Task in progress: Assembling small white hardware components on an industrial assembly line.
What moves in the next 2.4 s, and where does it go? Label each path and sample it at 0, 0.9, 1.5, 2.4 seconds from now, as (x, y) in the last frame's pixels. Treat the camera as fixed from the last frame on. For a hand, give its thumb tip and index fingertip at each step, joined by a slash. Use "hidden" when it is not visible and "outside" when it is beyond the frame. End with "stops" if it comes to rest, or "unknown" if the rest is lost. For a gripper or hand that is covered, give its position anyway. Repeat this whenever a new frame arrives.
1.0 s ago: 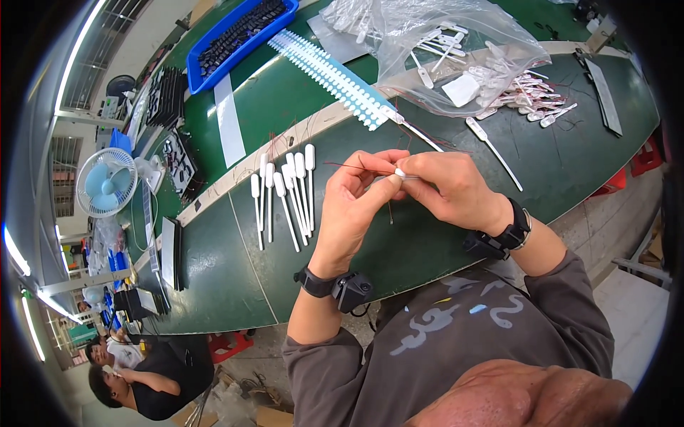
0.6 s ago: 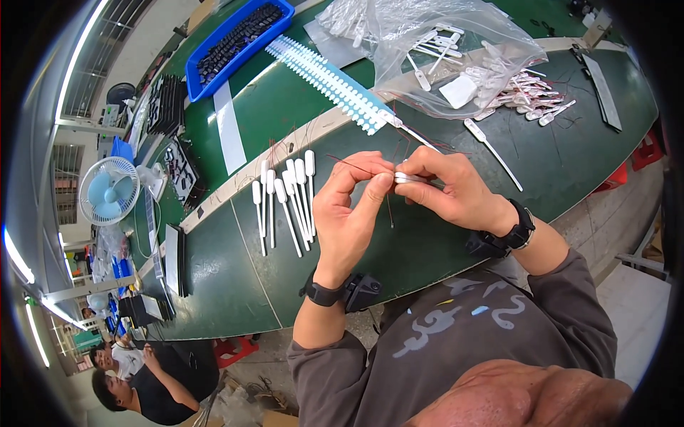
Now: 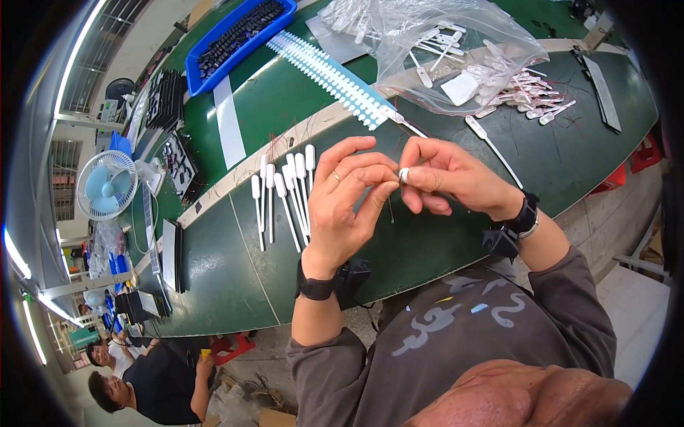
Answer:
white plastic paddle-shaped component with thin red wires: (406, 175) (402, 182) (414, 163) (405, 170)
left hand: (390, 181)/(388, 176) (364, 163)/(379, 160) (390, 169)/(393, 151) (394, 174)/(393, 165)
right hand: (411, 172)/(409, 178) (407, 183)/(401, 186) (410, 171)/(407, 156) (412, 172)/(402, 165)

